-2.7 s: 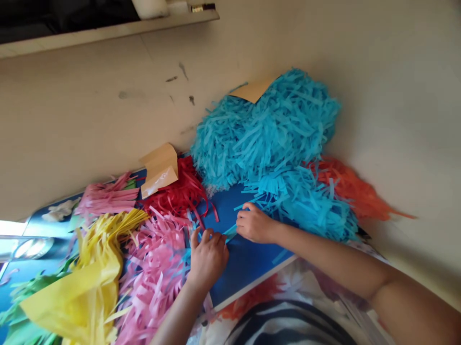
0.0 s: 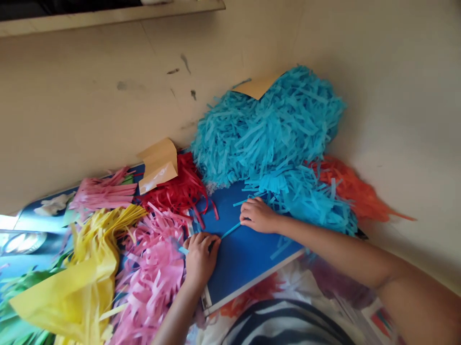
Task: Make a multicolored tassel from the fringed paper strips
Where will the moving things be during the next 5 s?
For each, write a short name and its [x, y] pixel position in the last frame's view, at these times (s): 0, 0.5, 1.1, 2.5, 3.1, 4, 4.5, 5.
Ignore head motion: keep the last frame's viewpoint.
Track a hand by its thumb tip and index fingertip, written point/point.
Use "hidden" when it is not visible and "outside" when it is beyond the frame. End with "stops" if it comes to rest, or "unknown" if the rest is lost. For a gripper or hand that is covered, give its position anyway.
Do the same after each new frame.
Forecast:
blue fringed paper tassel: [230, 231] [234, 228] [228, 231] [208, 305] [215, 292] [230, 285] [231, 289] [232, 292]
left hand: [218, 239]/[219, 240] [224, 237]/[233, 231] [226, 234]/[230, 236] [187, 271]/[193, 268] [205, 248]/[208, 249] [224, 245]/[224, 249] [223, 248]/[222, 248] [223, 253]/[224, 257]
right hand: [241, 223]/[244, 223] [241, 221]/[244, 222] [232, 228]/[236, 230] [212, 201]/[208, 200] [225, 205]/[225, 208] [239, 231]/[235, 233] [234, 241]/[231, 242] [237, 244]/[239, 244]

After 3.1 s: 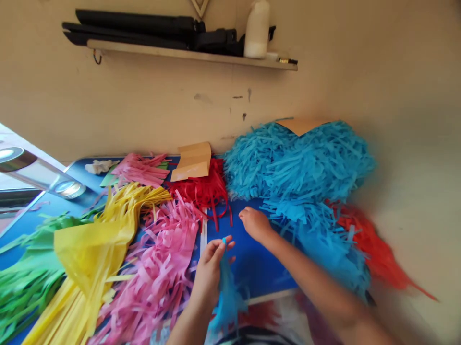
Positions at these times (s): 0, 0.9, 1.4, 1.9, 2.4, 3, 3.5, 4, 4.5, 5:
blue fringed paper tassel: [228, 292] [236, 295] [243, 295] [245, 297] [248, 291] [248, 293] [250, 296] [250, 282] [254, 307] [264, 317]
left hand: [228, 247]/[225, 251] [243, 251]/[239, 256] [243, 254]/[241, 253] [244, 257]/[243, 262] [249, 263]/[253, 265] [252, 273]/[252, 273] [258, 278]/[258, 275] [261, 278]/[260, 277] [266, 288]/[261, 288] [274, 288]/[265, 291]
right hand: [243, 216]/[242, 220] [251, 246]/[247, 246] [252, 251]/[250, 250] [256, 254]/[257, 255] [257, 264]/[260, 259] [255, 269]/[254, 267] [261, 267]/[262, 273] [264, 271]/[264, 277] [315, 311]/[319, 337] [310, 315]/[315, 331]

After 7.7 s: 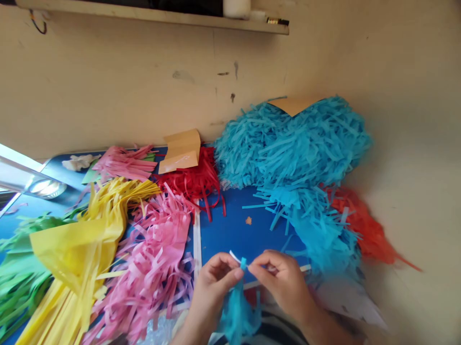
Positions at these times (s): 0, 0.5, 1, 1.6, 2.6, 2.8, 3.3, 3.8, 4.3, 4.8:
blue fringed paper tassel: [238, 305] [239, 286] hidden hidden hidden hidden [224, 307] stops
red fringed paper tassel: hidden hidden hidden [197, 176] [199, 168] [205, 201] [206, 229] [222, 248] [230, 235] [233, 232]
small white tape strip: [236, 258] [257, 251] hidden hidden hidden hidden hidden hidden hidden hidden
left hand: [243, 269]/[235, 270] [248, 282]/[250, 283] [263, 294]/[257, 285] [230, 261]/[233, 256] [235, 258]/[240, 255] [222, 261]/[223, 256] [196, 248]/[194, 236] [208, 287]/[222, 272] [226, 254]/[236, 246] [231, 248]/[235, 244]
right hand: [250, 266]/[250, 271] [273, 246]/[270, 260] [358, 173]/[354, 183] [201, 163]/[203, 167] [213, 169]/[214, 179] [216, 218]/[214, 225] [200, 271]/[191, 266] [208, 219]/[199, 221] [286, 220]/[276, 211] [272, 231]/[273, 223]

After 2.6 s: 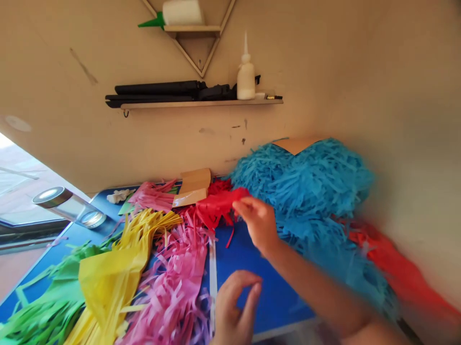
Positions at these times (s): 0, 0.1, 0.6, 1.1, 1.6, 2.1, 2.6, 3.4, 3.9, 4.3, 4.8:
red fringed paper tassel: [223, 204] [226, 232] [225, 261] [241, 282] [248, 270] [251, 266] [251, 270] [259, 275] [260, 272] [259, 272] [263, 269]
left hand: [255, 291]/[259, 288] [243, 293]/[245, 286] [217, 281]/[214, 269] [230, 325]/[243, 309] [244, 291]/[254, 283] [249, 285]/[253, 280] [209, 285]/[218, 270] [248, 273]/[245, 278] [248, 268]/[243, 278] [248, 268]/[244, 271] [256, 287]/[260, 279]
right hand: [234, 206]/[234, 213] [237, 249]/[235, 256] [222, 305]/[213, 299] [228, 251]/[219, 253] [301, 253]/[291, 244] [290, 266]/[290, 258] [283, 282]/[270, 281] [272, 266]/[277, 276] [272, 263]/[277, 272] [270, 262]/[276, 272] [278, 283]/[273, 281]

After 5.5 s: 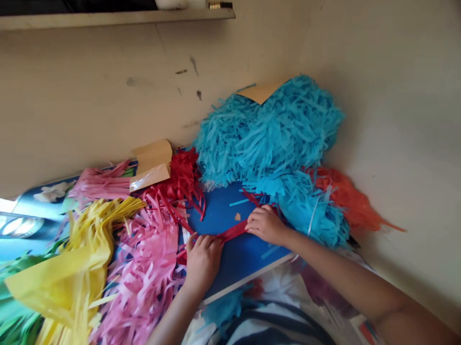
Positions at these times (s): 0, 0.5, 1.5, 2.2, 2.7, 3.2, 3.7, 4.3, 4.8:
left hand: [221, 240]/[225, 241] [219, 235]/[217, 245] [228, 237]/[229, 235] [222, 237]/[227, 237] [216, 240]/[215, 243] [216, 239]/[214, 244] [218, 239]/[227, 238] [218, 242]/[225, 238] [217, 243]/[216, 247]
right hand: [245, 228]/[246, 231] [243, 222]/[250, 224] [240, 226]/[243, 228] [235, 228]/[237, 228] [242, 225]/[246, 225] [242, 222]/[249, 224] [234, 232]/[236, 233] [234, 229]/[235, 233] [243, 227]/[245, 227]

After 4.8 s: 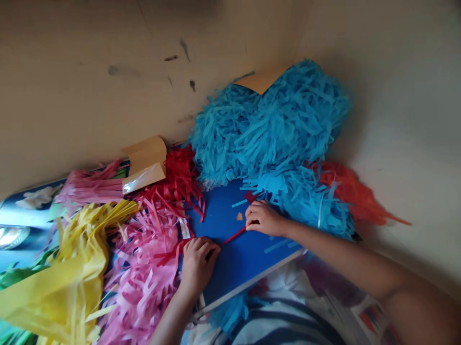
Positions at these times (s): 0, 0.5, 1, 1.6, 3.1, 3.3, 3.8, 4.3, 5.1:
red fringed paper tassel: [233, 237] [236, 233] [230, 235] [219, 269] [219, 303] [224, 301] [227, 295] [227, 290] [222, 271]
left hand: [219, 246]/[218, 249] [220, 243]/[227, 237] [228, 241]/[230, 245] [212, 267]/[216, 270] [216, 264]/[218, 263] [225, 264]/[228, 268] [230, 272]/[237, 272] [231, 272]/[234, 271] [232, 275]/[235, 276]
right hand: [245, 227]/[248, 228] [246, 224]/[247, 224] [232, 234]/[237, 235] [219, 276]/[228, 269] [220, 261]/[219, 258] [228, 263]/[232, 261] [235, 262]/[236, 264] [240, 261]/[238, 266] [242, 266]/[243, 270]

